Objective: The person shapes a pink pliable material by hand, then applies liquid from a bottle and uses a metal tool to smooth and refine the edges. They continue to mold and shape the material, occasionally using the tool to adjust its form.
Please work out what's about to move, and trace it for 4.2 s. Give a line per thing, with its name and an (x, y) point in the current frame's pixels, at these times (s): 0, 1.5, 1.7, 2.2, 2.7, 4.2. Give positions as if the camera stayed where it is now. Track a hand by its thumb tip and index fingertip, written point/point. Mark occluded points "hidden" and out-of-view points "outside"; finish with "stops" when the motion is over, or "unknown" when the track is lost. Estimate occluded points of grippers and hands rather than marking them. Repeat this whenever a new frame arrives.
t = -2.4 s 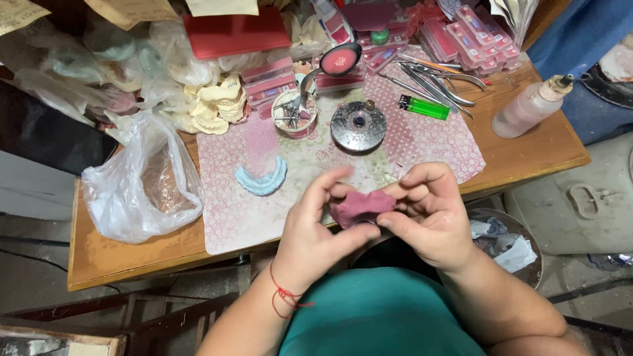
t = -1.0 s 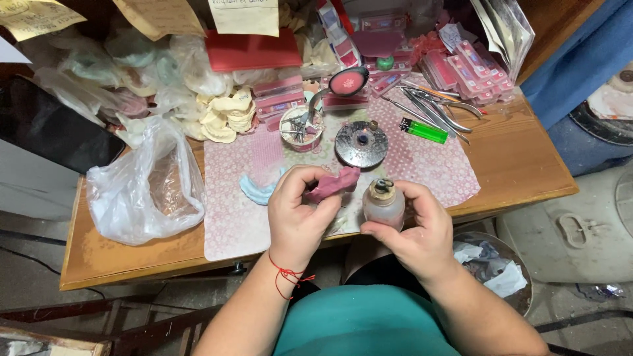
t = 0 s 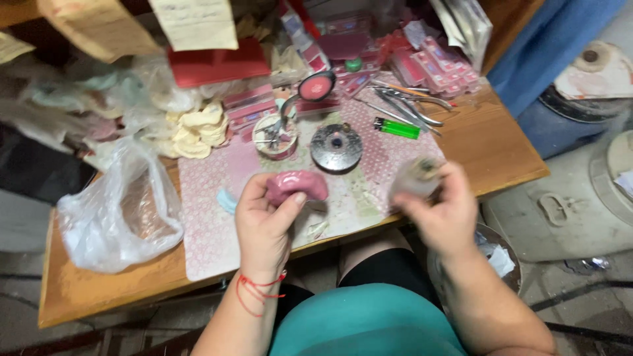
pink wax sheet on blue dental cast: (297, 186) (317, 191) (317, 190) (321, 193) stops
translucent plastic torch bottle: (415, 181) (472, 110) stops
flat-handled metal scalpel: hidden hidden hidden (443, 156) (397, 212) (384, 225)
left hand: (308, 191)/(287, 176) (323, 200)/(316, 185) (323, 198)/(315, 185) (318, 205)/(321, 189) (329, 206)/(326, 193) (327, 200)/(321, 187)
right hand: (397, 195)/(427, 170) (408, 115)/(410, 106) (407, 118)/(407, 104) (417, 150)/(426, 133) (359, 216)/(368, 212) (350, 213)/(362, 216)

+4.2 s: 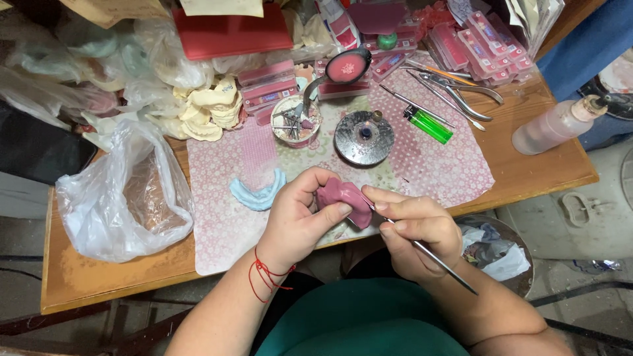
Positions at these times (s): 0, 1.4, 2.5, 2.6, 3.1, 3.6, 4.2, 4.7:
pink wax sheet on blue dental cast: (343, 199) (332, 186) (333, 191) (339, 197) (357, 225) (345, 211) (359, 209) (341, 207)
flat-handled metal scalpel: (423, 248) (407, 238) (449, 215) (414, 205) (432, 200) (407, 221) (392, 215) (518, 222)
left hand: (350, 204)/(343, 189) (338, 193)/(322, 178) (337, 202)/(318, 187) (346, 208)/(330, 193) (362, 232)/(353, 213) (353, 220)/(336, 205) (357, 218)/(359, 211) (352, 211)/(349, 199)
right hand: (378, 225)/(393, 230) (372, 216)/(385, 222) (425, 195)/(399, 180) (374, 197)/(380, 191) (376, 193)/(415, 195) (360, 224)/(362, 204) (349, 232)/(372, 212) (499, 174)/(485, 181)

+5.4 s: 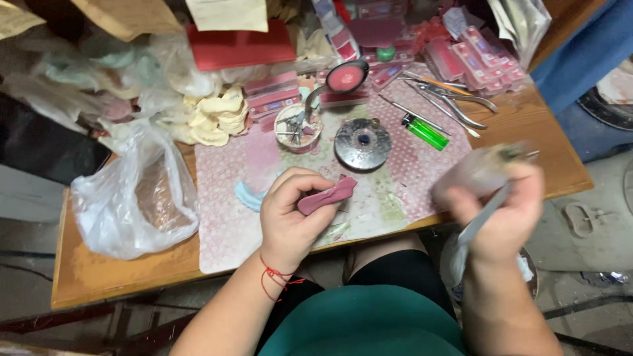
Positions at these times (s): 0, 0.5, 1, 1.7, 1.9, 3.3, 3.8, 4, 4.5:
pink wax sheet on blue dental cast: (326, 197) (327, 188) (333, 189) (329, 193) (330, 191) (341, 199) (340, 201) (339, 199) (333, 194)
translucent plastic torch bottle: (477, 175) (379, 203) (378, 205) (527, 135) stops
flat-handled metal scalpel: (487, 208) (410, 222) (410, 221) (542, 160) (560, 162) (417, 223) (421, 228) (419, 234) (406, 240)
left hand: (336, 197)/(331, 186) (338, 194)/(327, 179) (342, 197)/(333, 180) (341, 203)/(330, 186) (342, 202)/(334, 185) (356, 206)/(355, 190) (351, 210)/(351, 199) (352, 208)/(348, 192) (346, 200)/(337, 187)
right hand: (451, 195)/(499, 170) (369, 228)/(396, 194) (368, 226)/(394, 196) (508, 145)/(549, 133) (526, 145)/(567, 128) (368, 212)/(380, 215) (376, 218)/(387, 221) (374, 217)/(386, 223) (369, 213)/(377, 220)

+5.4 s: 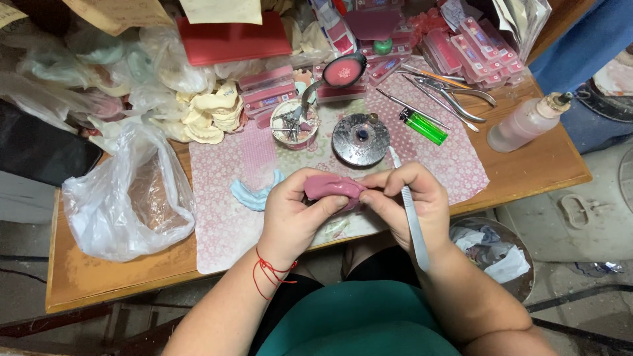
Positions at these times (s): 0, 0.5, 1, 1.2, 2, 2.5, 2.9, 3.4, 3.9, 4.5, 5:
pink wax sheet on blue dental cast: (333, 189) (342, 197) (344, 205) (354, 220) (332, 206) (330, 194) (329, 190) (334, 185) stops
translucent plastic torch bottle: (526, 123) (526, 123) (526, 123) (526, 123) (526, 123) (526, 123) (526, 123) (511, 124) (374, 201) (382, 200) (493, 149)
flat-handled metal scalpel: (409, 208) (422, 217) (433, 221) (440, 201) (540, 216) (553, 257) (612, 223) (523, 157) (406, 225) (414, 223) (514, 183)
long pink wax strip: hidden hidden (373, 198) (379, 186) (490, 204) hidden hidden hidden hidden hidden hidden
left hand: (345, 199)/(335, 180) (356, 209)/(350, 192) (366, 223)/(363, 205) (365, 231)/(366, 212) (345, 212)/(340, 198) (342, 203)/(330, 185) (340, 200)/(336, 182) (341, 194)/(334, 176) (338, 193)/(335, 176) (342, 193)/(335, 172) (338, 193)/(331, 171)
right hand: (362, 196)/(385, 194) (373, 202)/(404, 215) (383, 203)/(419, 221) (393, 183)/(428, 200) (500, 197)/(536, 209) (570, 262)/(560, 256) (601, 178)/(617, 200) (488, 137)/(539, 137) (362, 223)/(407, 215) (367, 217)/(410, 220) (463, 156)/(512, 170)

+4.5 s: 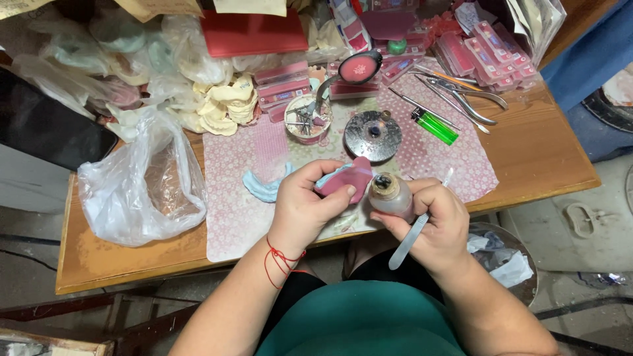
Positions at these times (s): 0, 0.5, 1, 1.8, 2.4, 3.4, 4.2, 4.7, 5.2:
pink wax sheet on blue dental cast: (345, 179) (345, 180) (352, 187) (354, 195) (354, 197) (348, 191) (346, 191) (361, 203) (363, 212)
translucent plastic torch bottle: (391, 197) (501, 151) (534, 130) stops
flat-handled metal scalpel: (421, 221) (521, 185) (486, 195) (423, 212) (417, 216) (413, 233) (418, 234) (437, 209) (536, 228)
small pink wax scrap: hidden hidden hidden hidden hidden hidden hidden (375, 186) (472, 189)
left hand: (351, 189)/(345, 168) (347, 189)/(341, 167) (353, 190)/(351, 169) (361, 194)/(365, 172) (359, 198)/(362, 178) (353, 189)/(352, 169) (347, 188)/(347, 169) (367, 205)/(368, 175) (367, 217)/(370, 197)
right hand: (375, 213)/(418, 217) (471, 158)/(520, 173) (618, 173)/(630, 162) (382, 201)/(391, 197) (381, 205)/(396, 210) (383, 211)/(394, 219) (382, 217)/(390, 221) (390, 193)/(393, 185) (477, 201)/(520, 211)

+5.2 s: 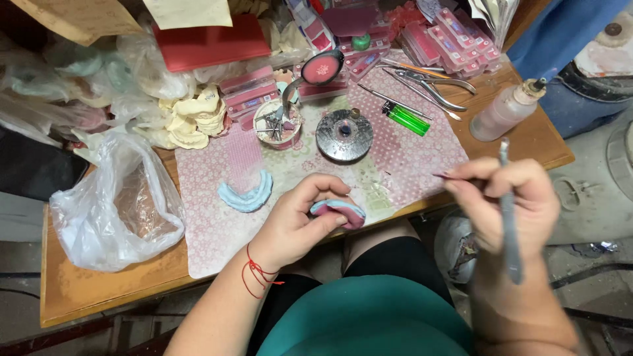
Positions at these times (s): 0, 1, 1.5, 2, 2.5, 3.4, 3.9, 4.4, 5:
pink wax sheet on blue dental cast: (338, 212) (313, 190) (319, 180) (315, 176) (320, 174) (315, 184) (316, 190) (320, 192) (323, 194)
translucent plastic torch bottle: (504, 111) (507, 109) (480, 141) (357, 192) (360, 189) (485, 114) stops
flat-handled metal scalpel: (508, 210) (537, 154) (506, 178) (399, 217) (403, 214) (553, 173) (400, 206) (388, 222) (388, 218)
left hand: (342, 216)/(344, 195) (327, 197)/(325, 172) (323, 190)/(314, 163) (327, 185)/(312, 158) (327, 188)/(301, 155) (320, 186)/(312, 163) (330, 191)/(322, 173) (332, 193)/(329, 175) (335, 196)/(329, 178)
right hand: (451, 188)/(491, 194) (495, 133)/(547, 130) (465, 156)/(515, 152) (353, 212)/(396, 205) (360, 206)/(400, 202) (562, 161)/(567, 126) (366, 196)/(372, 175) (344, 209)/(359, 214) (349, 207)/(363, 212)

